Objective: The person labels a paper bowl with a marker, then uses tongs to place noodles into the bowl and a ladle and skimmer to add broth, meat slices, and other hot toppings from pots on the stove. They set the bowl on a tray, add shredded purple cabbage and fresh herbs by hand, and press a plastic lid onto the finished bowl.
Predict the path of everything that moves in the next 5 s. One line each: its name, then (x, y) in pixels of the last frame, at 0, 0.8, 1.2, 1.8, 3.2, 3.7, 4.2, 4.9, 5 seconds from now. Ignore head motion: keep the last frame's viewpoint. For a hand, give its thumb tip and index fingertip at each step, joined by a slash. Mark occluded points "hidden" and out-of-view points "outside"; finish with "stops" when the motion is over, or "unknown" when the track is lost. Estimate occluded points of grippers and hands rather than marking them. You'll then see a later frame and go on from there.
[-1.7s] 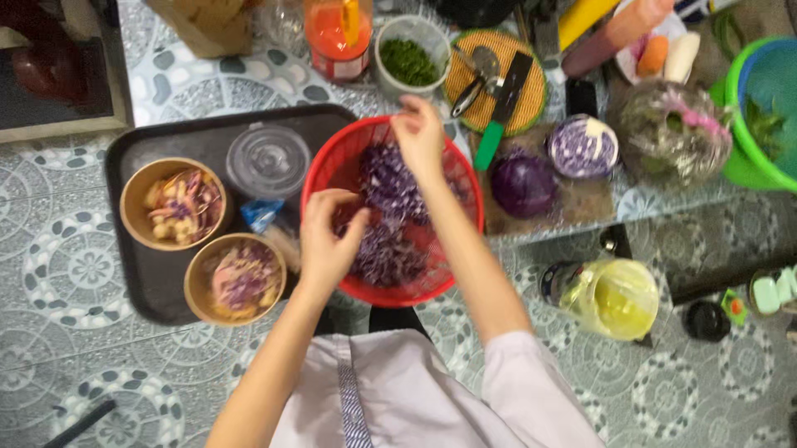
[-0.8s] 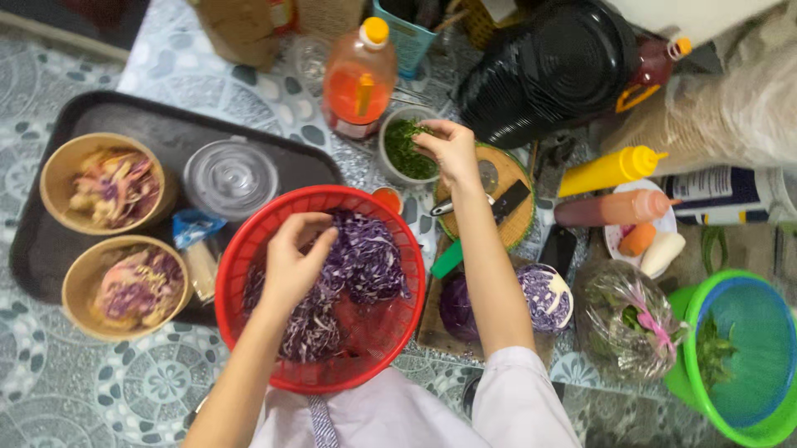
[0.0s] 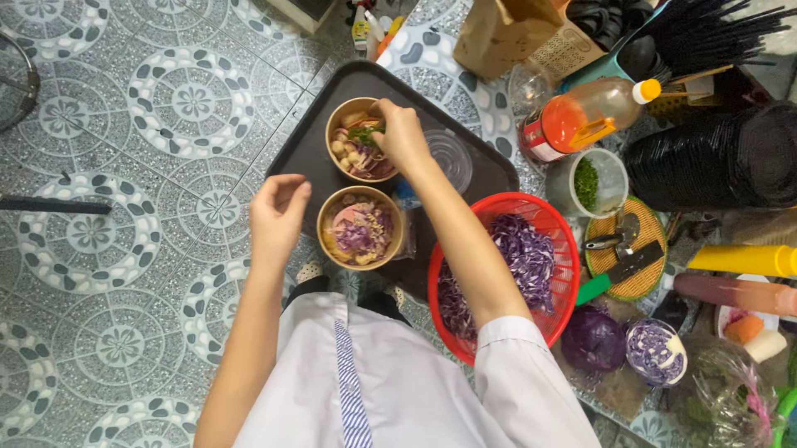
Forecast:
pinch of chopped green herbs: (362, 134) (368, 151) stops
pinch of chopped green herbs: hidden hidden hidden hidden (364, 221) (352, 225) (359, 235) (355, 240) (354, 241)
left hand: (306, 187)/(302, 182) (326, 194)/(321, 187) (343, 203)/(339, 196) (481, 237)/(473, 225) (312, 186)/(301, 182) (318, 202)/(308, 193) (345, 215)/(339, 206) (403, 221)/(399, 209) (443, 230)/(440, 217)
right hand: (375, 135)/(376, 111) (383, 179)/(383, 170) (380, 220)/(375, 209) (544, 193)/(534, 194) (373, 214)/(366, 203) (374, 216)/(374, 206) (385, 226)/(376, 215) (415, 219)/(413, 213) (462, 217)/(461, 214)

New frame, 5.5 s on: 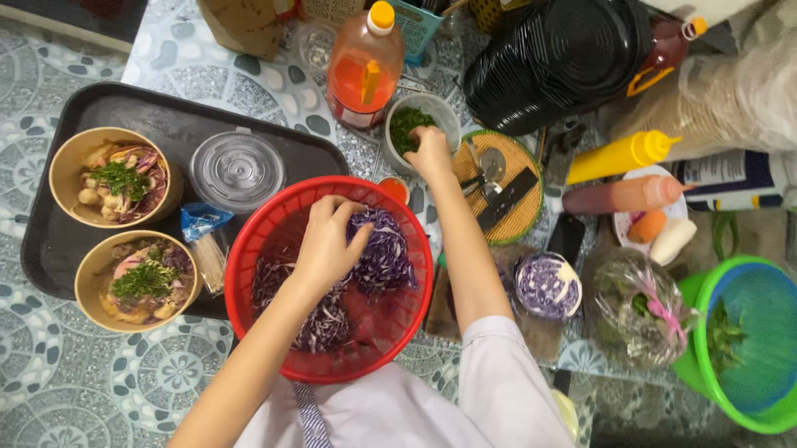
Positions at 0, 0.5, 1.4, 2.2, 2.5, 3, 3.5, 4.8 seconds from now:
red plastic colander of shredded cabbage: (330, 279) (330, 279) (330, 279) (330, 279) (330, 279) (332, 297) (341, 333) (363, 300)
left hand: (368, 228)/(361, 209) (360, 230)/(351, 209) (115, 263)/(104, 253) (129, 300)/(126, 285) (182, 287)/(176, 271) (251, 289)/(248, 259) (257, 328)/(257, 299) (95, 239)/(93, 233)
right hand: (406, 151)/(411, 132) (410, 129)/(412, 122) (189, 251)/(176, 240) (189, 285)/(177, 265) (211, 284)/(203, 265) (421, 282)/(445, 266) (429, 320)/(445, 308) (278, 170)/(295, 182)

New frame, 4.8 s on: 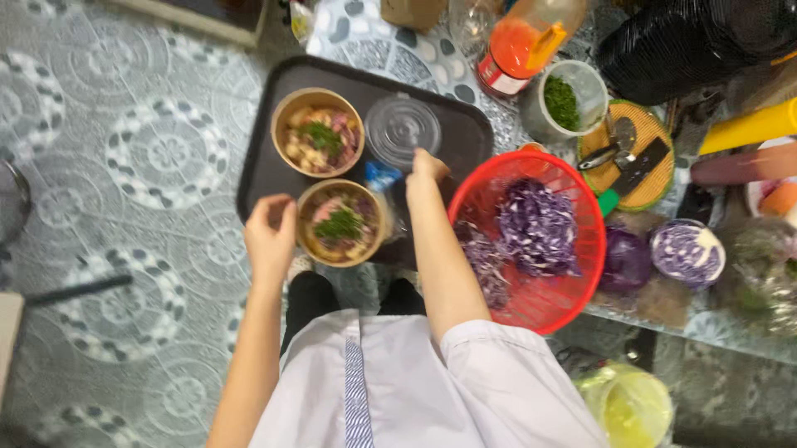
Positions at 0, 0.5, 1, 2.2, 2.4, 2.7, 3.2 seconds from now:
clear plastic lid: (402, 131) (366, 239) (351, 239) (357, 243) stops
left hand: (294, 192)/(289, 188) (312, 210)/(316, 213) (325, 226)/(318, 211) (331, 243)/(331, 248) (338, 252)/(337, 257) (340, 260)/(341, 264) (343, 269)/(340, 269)
right hand: (416, 139)/(427, 151) (411, 213)/(413, 206) (393, 215)/(396, 201) (387, 266)/(385, 264) (380, 268)/(377, 268) (370, 275)/(369, 275) (367, 280)/(366, 281)

